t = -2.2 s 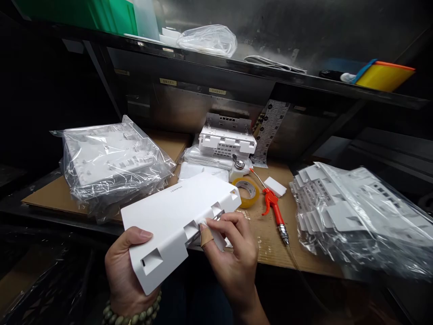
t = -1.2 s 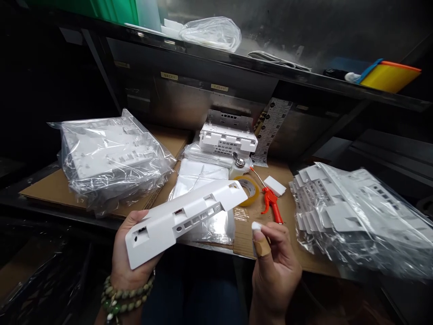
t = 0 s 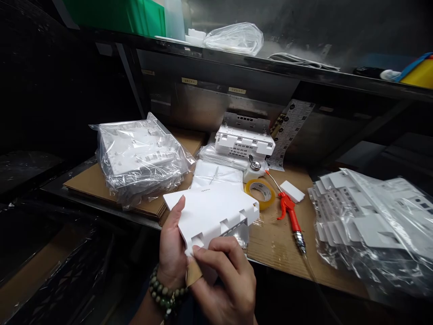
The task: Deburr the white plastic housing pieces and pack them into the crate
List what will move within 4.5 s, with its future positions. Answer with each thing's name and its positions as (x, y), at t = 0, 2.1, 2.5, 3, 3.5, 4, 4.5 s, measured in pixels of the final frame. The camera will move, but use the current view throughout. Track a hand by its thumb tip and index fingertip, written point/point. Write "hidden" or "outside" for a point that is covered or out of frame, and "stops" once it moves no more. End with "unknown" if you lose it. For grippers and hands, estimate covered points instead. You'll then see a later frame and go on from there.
white plastic housing: (213, 215) (246, 218) (231, 236) (223, 229) (218, 220) (217, 219) (228, 214)
small white sponge piece: (191, 250) hidden (310, 254) (296, 236) (226, 232) (248, 216) (242, 238)
left hand: (189, 198)/(208, 190) (202, 266)/(210, 274) (201, 231)/(200, 222) (202, 235)/(201, 233) (205, 236)/(212, 229) (203, 232)/(211, 228) (192, 198)/(207, 189)
right hand: (199, 253)/(197, 251) (311, 230)/(305, 229) (306, 250)/(306, 245) (303, 227)/(289, 227) (230, 240)/(235, 234) (244, 226)/(245, 220) (242, 244)/(242, 236)

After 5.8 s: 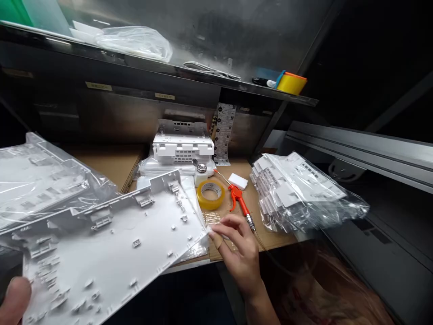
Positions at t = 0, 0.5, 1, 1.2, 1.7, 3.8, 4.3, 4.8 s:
white plastic housing: hidden hidden (144, 272) (158, 266) (153, 278) outside outside (169, 304)
small white sponge piece: (209, 230) (220, 211) (211, 200) (181, 205) (131, 219) (210, 193) stops
red air blow gun: (239, 199) (239, 199) (239, 199) (239, 199) (239, 199) hidden (242, 211) (238, 207)
right hand: (216, 235)/(211, 230) (222, 213)/(219, 207) (212, 202)/(208, 201) (182, 207)/(178, 203) (139, 221)/(131, 216) unknown

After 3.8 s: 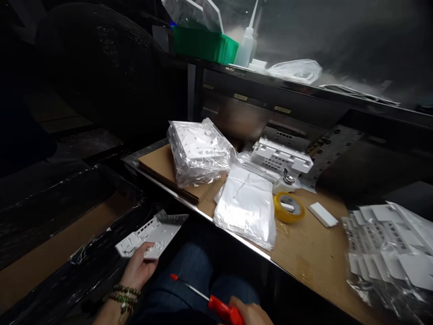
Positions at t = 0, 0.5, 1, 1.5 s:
white plastic housing: (152, 235) (190, 243) (249, 255) (326, 277)

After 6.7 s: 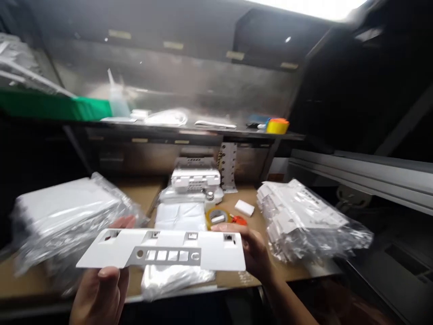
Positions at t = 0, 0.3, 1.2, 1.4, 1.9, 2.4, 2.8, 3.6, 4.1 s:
white plastic housing: (164, 249) (113, 288) (127, 280) (131, 283) (156, 274) (173, 260) (160, 255) (154, 265) (150, 258)
left hand: (113, 257)/(124, 222) (43, 310)/(68, 271) unknown
right hand: (229, 240)/(218, 230) (194, 260)/(185, 246) (199, 259)/(194, 247) (202, 261)/(199, 248) (206, 265)/(209, 248) (218, 253)/(217, 243) (216, 261)/(210, 247) (215, 253)/(210, 239) (210, 216)/(213, 215)

